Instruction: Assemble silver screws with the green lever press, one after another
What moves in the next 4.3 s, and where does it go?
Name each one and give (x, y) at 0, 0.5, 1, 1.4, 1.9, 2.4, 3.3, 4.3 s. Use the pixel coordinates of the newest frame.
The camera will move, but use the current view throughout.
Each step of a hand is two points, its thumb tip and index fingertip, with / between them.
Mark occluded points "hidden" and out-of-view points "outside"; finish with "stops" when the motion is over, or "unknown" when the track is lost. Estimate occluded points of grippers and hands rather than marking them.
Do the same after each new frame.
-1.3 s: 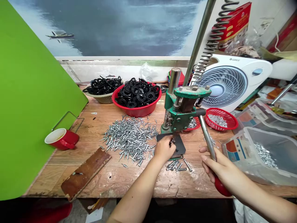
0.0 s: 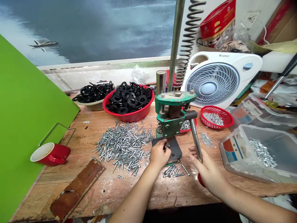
press lever with red knob: (198, 149) (185, 130) (246, 187) (200, 67) (196, 65) (205, 64) stops
silver screw: (166, 146) (165, 142) (167, 145) (168, 147) (168, 147) (168, 147) (168, 151) (182, 165)
left hand: (165, 148)/(168, 141) (166, 148)/(168, 140) (167, 149)/(169, 141) (167, 155)/(165, 140) (159, 154)/(157, 147) (159, 156)/(158, 149) (169, 162)/(167, 149) (157, 157)/(156, 152)
right hand: (190, 153)/(187, 147) (181, 140)/(180, 132) (275, 221)/(242, 210) (242, 26)/(211, 25) (213, 62)/(184, 77) (227, 86)/(207, 86) (171, 150)/(169, 150) (182, 158)/(177, 159)

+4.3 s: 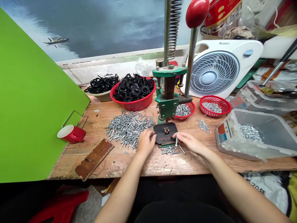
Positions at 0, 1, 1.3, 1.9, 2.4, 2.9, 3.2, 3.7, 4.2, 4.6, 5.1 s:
silver screw: hidden (142, 142) (149, 145) (154, 140) (159, 127) (163, 124) (162, 125) (164, 125) (166, 125) stops
left hand: (156, 136)/(156, 133) (146, 143)/(146, 141) (150, 148)/(151, 142) (153, 139)/(156, 138) (161, 129)/(163, 127) (163, 124)/(166, 121) (161, 123)/(163, 122) (164, 123)/(166, 122) (167, 127)/(169, 126) stops
right hand: (176, 136)/(172, 139) (177, 111)/(178, 111) unknown

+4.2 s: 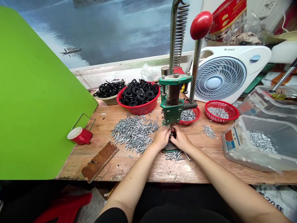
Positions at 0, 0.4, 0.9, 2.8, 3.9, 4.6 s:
press lever with red knob: (196, 57) (196, 57) (196, 57) hidden (189, 125) (196, 58)
left hand: (171, 131)/(174, 131) (171, 132)/(175, 131) (171, 131)/(175, 132) (172, 136)/(172, 130) (172, 137)/(170, 130) (171, 139)/(171, 131)

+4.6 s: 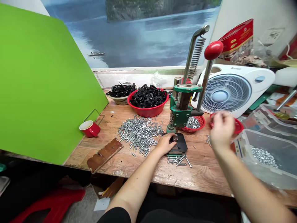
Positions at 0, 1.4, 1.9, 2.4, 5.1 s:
press lever with red knob: (206, 76) (206, 76) (206, 76) (206, 76) (219, 141)
silver screw: hidden (153, 141) (159, 140) (168, 142) (176, 136)
left hand: (175, 143)/(176, 135) (156, 141)/(154, 142) (161, 140)/(162, 139) (167, 142)/(170, 141) (176, 137)/(178, 135)
right hand: (210, 113)/(207, 109) (187, 125)/(189, 123) (189, 128)/(186, 126) (178, 142)/(176, 139) (235, 171)/(219, 158)

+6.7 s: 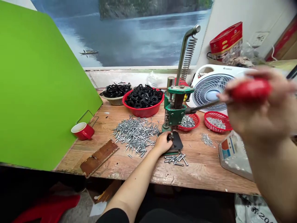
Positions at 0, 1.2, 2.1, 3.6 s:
press lever with red knob: (220, 101) (198, 72) stops
silver screw: (170, 136) (178, 152) hidden hidden
silver screw: hidden hidden (150, 141) (165, 135)
left hand: (171, 141)/(172, 133) (161, 141)/(163, 136) (153, 143)/(151, 139) (166, 135)/(165, 133)
right hand: (283, 83)/(242, 70) (179, 144)/(178, 147) (185, 118)/(183, 117) (173, 139)/(170, 134)

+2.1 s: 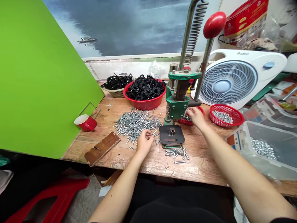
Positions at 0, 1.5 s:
silver screw: (149, 134) (165, 129)
left hand: (152, 136)/(151, 132) (166, 129)/(165, 126)
right hand: (188, 111)/(185, 110) (173, 133)/(171, 127)

